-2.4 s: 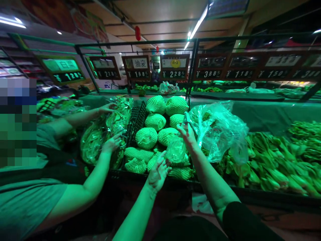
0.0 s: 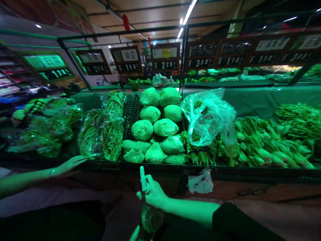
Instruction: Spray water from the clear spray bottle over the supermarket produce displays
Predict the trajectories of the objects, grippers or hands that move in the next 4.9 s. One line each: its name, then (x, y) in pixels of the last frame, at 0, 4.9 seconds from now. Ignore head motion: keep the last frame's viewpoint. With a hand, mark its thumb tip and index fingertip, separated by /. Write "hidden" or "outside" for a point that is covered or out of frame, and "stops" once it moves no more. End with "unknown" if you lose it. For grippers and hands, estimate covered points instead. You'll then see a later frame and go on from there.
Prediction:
clear spray bottle: (150, 213) (87, 137)
left hand: (83, 155)/(83, 156) (75, 144)/(93, 141)
right hand: (138, 197)/(143, 185) (89, 121)/(98, 120)

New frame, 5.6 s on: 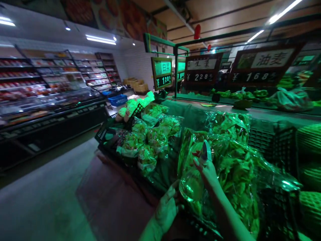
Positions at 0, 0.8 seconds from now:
clear spray bottle: (193, 179) (146, 168)
left hand: (173, 189)/(179, 182) (131, 182)/(140, 175)
right hand: (193, 157)/(200, 145) (144, 150)/(150, 149)

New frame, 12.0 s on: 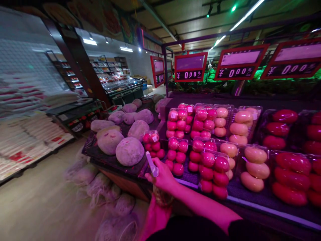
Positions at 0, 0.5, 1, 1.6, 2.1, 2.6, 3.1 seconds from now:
clear spray bottle: (161, 189) (200, 203) (205, 183) (188, 173) (216, 182) (190, 191) (184, 197)
right hand: (147, 176)/(149, 166) (198, 177)/(203, 173) (203, 163)/(208, 154) (185, 154)/(188, 143) (221, 160)/(223, 156) (184, 170)/(186, 158) (176, 178)/(177, 165)

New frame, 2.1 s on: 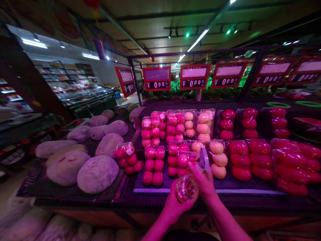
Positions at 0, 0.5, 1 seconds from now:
clear spray bottle: (189, 183) (168, 200) (162, 210)
left hand: (193, 205)/(184, 179) (175, 225)/(166, 200) (171, 235)/(162, 206)
right hand: (190, 161)/(192, 157) (159, 180)/(161, 166) (152, 191)/(152, 177)

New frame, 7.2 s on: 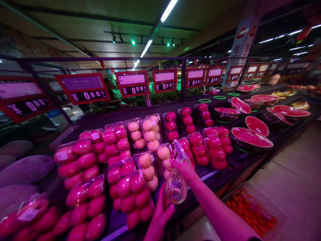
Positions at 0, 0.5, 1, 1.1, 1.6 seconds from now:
clear spray bottle: (177, 181) (186, 206) (200, 212) (209, 205) (247, 180)
left hand: (171, 204)/(164, 183) (183, 218)/(176, 205) (202, 220)/(194, 211) (208, 217)/(198, 207) (246, 189)/(235, 182)
right hand: (169, 159)/(172, 154) (167, 192)/(166, 179) (184, 197)/(181, 186) (194, 188)/(191, 179) (234, 161)/(230, 154)

